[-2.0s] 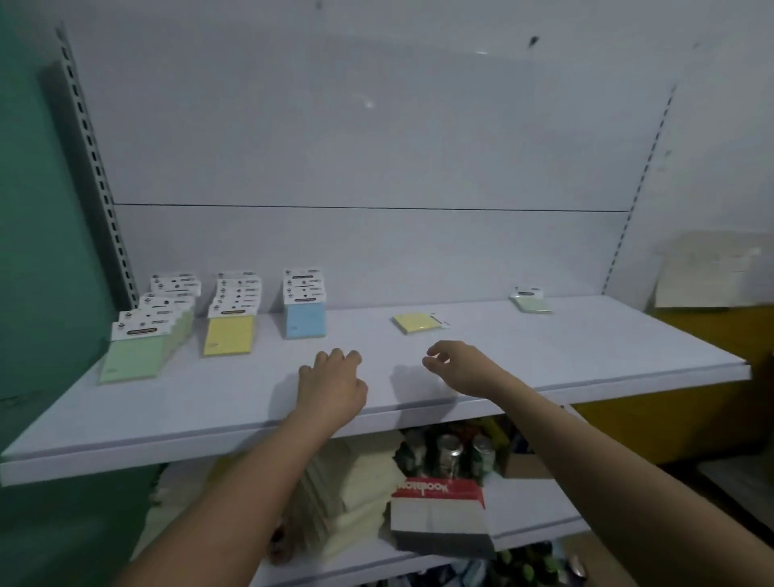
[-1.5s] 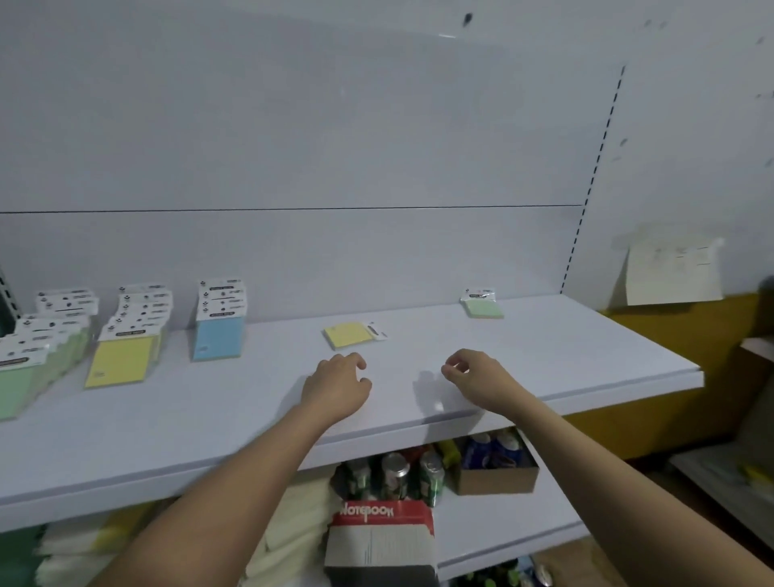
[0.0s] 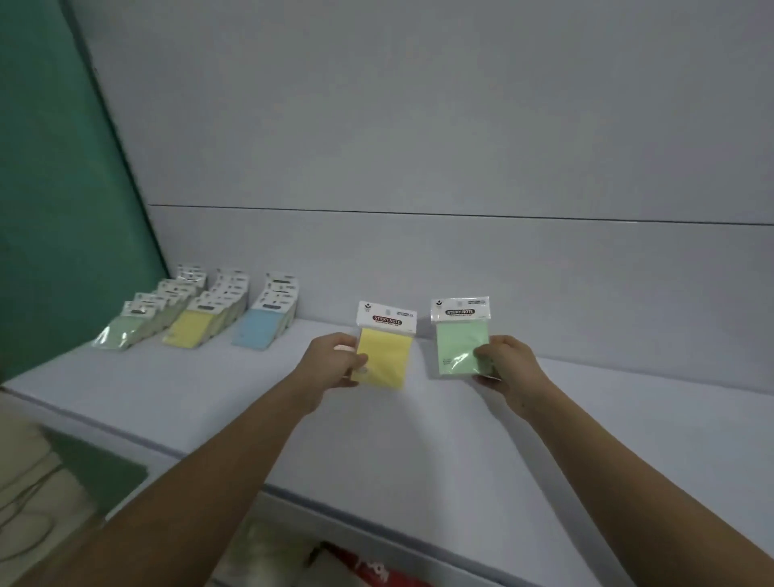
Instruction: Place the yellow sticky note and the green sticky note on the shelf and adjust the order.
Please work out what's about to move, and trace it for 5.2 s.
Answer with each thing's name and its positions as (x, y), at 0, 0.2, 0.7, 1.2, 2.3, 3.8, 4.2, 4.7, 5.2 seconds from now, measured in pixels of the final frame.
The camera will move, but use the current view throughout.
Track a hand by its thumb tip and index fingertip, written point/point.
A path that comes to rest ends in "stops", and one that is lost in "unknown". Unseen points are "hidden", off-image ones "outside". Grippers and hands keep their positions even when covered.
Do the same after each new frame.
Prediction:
yellow sticky note pack: (385, 347) (289, 348) (94, 383) (87, 362) (172, 334) stops
green sticky note pack: (462, 338) (377, 341) (225, 354) (192, 345) (145, 278) (153, 286) (151, 299) (151, 298) (157, 300)
stack of green sticky note packs: (151, 310) (151, 310) (151, 310) (151, 310) (151, 310) (163, 279) (161, 290) stops
left hand: (364, 360)/(364, 351) (272, 366)/(270, 358) (73, 404)/(71, 388) (67, 378)/(71, 360) (107, 294)/(118, 284) (133, 279)/(154, 280) (128, 275)/(161, 279) (127, 269)/(148, 272) (129, 274)/(162, 278)
right hand: (479, 355)/(478, 345) (396, 359)/(392, 347) (237, 372)/(239, 359) (198, 359)/(201, 350) (147, 289)/(151, 286) (139, 303)/(166, 281) (153, 278)/(165, 279) (158, 275)/(178, 283) (167, 277)/(183, 280)

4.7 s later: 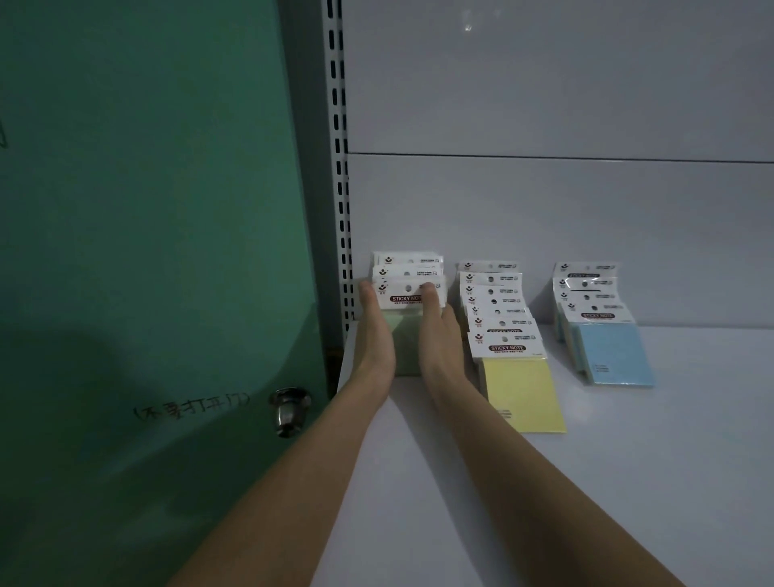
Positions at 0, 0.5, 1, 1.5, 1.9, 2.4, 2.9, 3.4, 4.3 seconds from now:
yellow sticky note pack: (519, 385) (519, 385) (519, 385) (519, 385) (515, 373) (498, 316) (491, 320) (490, 320) (448, 327)
stack of yellow sticky note packs: (504, 340) (504, 340) (504, 340) (504, 340) (499, 331) (491, 300) (488, 304) (488, 304) (457, 308)
left hand: (365, 280)/(408, 280) (356, 288)/(399, 287) (361, 281)/(409, 283) (429, 287)/(441, 276) (511, 411)/(463, 323) (508, 336)/(489, 295) (538, 304)/(501, 296) (479, 288)/(477, 279) (572, 273)/(580, 259)
right hand: (429, 285)/(419, 292) (439, 286)/(423, 287) (446, 282)/(435, 280) (523, 292)/(528, 264) (533, 409)/(520, 353) (523, 344)/(517, 284) (516, 342)/(518, 291) (509, 341)/(521, 288) (628, 269)/(629, 245)

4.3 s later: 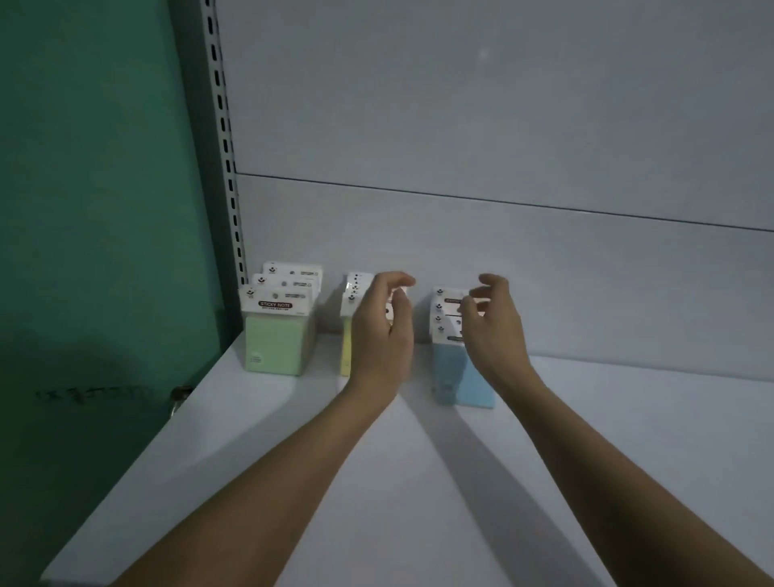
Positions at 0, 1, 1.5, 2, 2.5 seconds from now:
stack of blue sticky note packs: (453, 351) (464, 321) stops
left hand: (398, 291)/(411, 280) (454, 350)/(438, 315) (452, 356)/(447, 318) stops
right hand: (469, 294)/(480, 274) (473, 348)/(474, 316) (462, 358)/(471, 311) (467, 364)/(472, 322) (465, 359)/(473, 325)

